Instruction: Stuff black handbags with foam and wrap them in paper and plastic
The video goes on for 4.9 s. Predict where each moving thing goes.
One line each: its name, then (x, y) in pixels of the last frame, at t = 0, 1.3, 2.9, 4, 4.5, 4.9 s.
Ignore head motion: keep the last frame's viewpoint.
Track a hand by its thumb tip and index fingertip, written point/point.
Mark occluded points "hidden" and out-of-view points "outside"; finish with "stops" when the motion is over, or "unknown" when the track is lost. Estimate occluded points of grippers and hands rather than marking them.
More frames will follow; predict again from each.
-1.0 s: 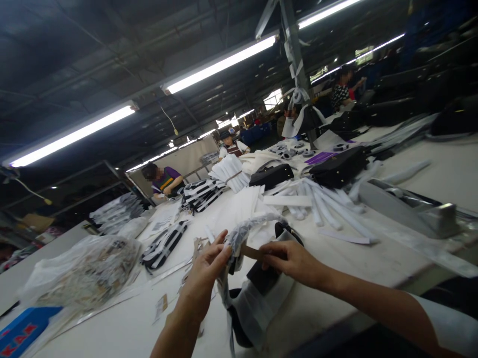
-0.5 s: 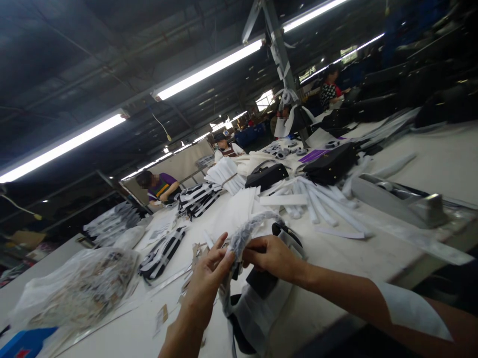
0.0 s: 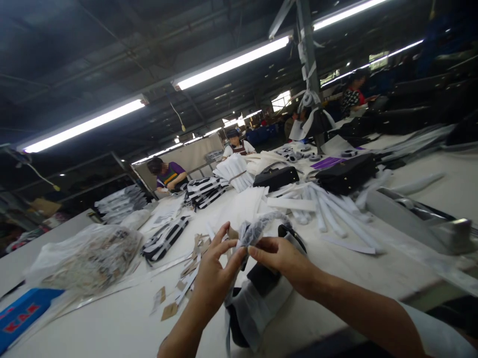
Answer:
black handbag wrapped in foam and plastic: (260, 293) (252, 289) (263, 276) hidden hidden hidden
piece of clear tape: hidden hidden hidden hidden (460, 223) (450, 246)
left hand: (244, 248)/(244, 245) (245, 252)/(240, 246) (242, 268)/(240, 245) unknown
right hand: (249, 250)/(240, 245) (249, 254)/(247, 254) (247, 259)/(244, 253) (434, 211)/(442, 218) (467, 214)/(462, 220) (442, 236)/(445, 243)

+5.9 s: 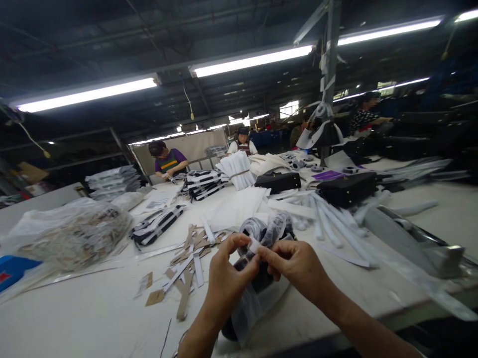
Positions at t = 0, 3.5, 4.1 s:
black handbag wrapped in foam and plastic: (258, 283) (267, 273) (267, 273)
brown hang tag with string: (155, 297) hidden (193, 273)
left hand: (255, 255)/(249, 243) (161, 268)/(160, 267) (185, 243)/(189, 230)
right hand: (257, 253)/(267, 267) (260, 317)/(247, 311) (206, 290)/(205, 251)

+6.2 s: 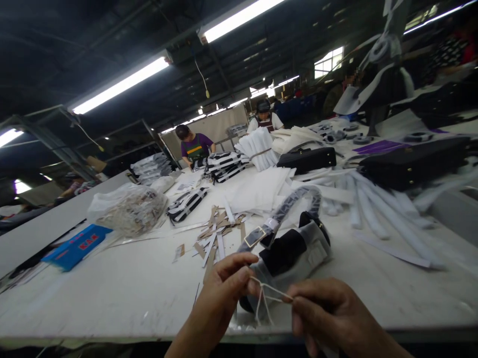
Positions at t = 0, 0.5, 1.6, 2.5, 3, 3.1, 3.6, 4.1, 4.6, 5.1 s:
brown hang tag with string: (250, 283) hidden hidden (218, 276) (207, 293) (208, 302) (230, 300) hidden hidden hidden
left hand: (247, 267)/(254, 258) (245, 248)/(250, 245) (224, 255)/(229, 248) (227, 272)/(234, 259) (209, 303)/(206, 300) (208, 315)/(203, 312) (209, 291)/(209, 279) (235, 279)/(231, 265) (233, 279)/(229, 262) (236, 287)/(233, 271)
right hand: (291, 301)/(278, 303) (260, 254)/(259, 259) (243, 265)/(234, 266) (231, 272)/(225, 230) (244, 260)/(227, 256) (244, 257)/(229, 253) (245, 259)/(229, 253) (246, 258)/(230, 249) (247, 259)/(232, 252) (247, 258)/(234, 253)

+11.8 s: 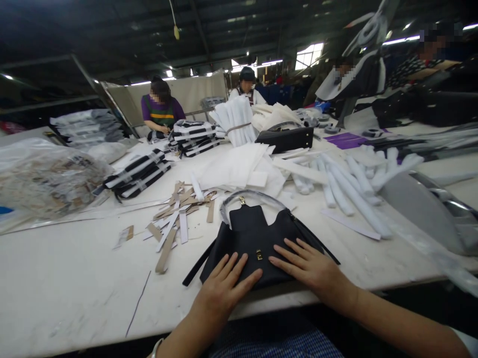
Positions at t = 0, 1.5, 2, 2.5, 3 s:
left hand: (237, 284)/(260, 273) (252, 290)/(267, 272) (257, 289)/(267, 269) stops
right hand: (295, 269)/(273, 262) (256, 257)/(265, 257) (243, 214)/(255, 224) (247, 205)/(250, 204) (238, 238)/(230, 228)

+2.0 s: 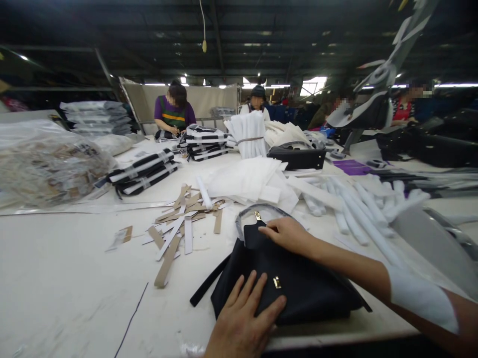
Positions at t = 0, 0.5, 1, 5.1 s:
left hand: (273, 321)/(287, 298) (277, 322)/(287, 296) (274, 322)/(286, 296) (273, 289)/(278, 269)
right hand: (259, 230)/(270, 242) (263, 221)/(264, 220) (255, 257)/(245, 243) (295, 276)/(286, 259)

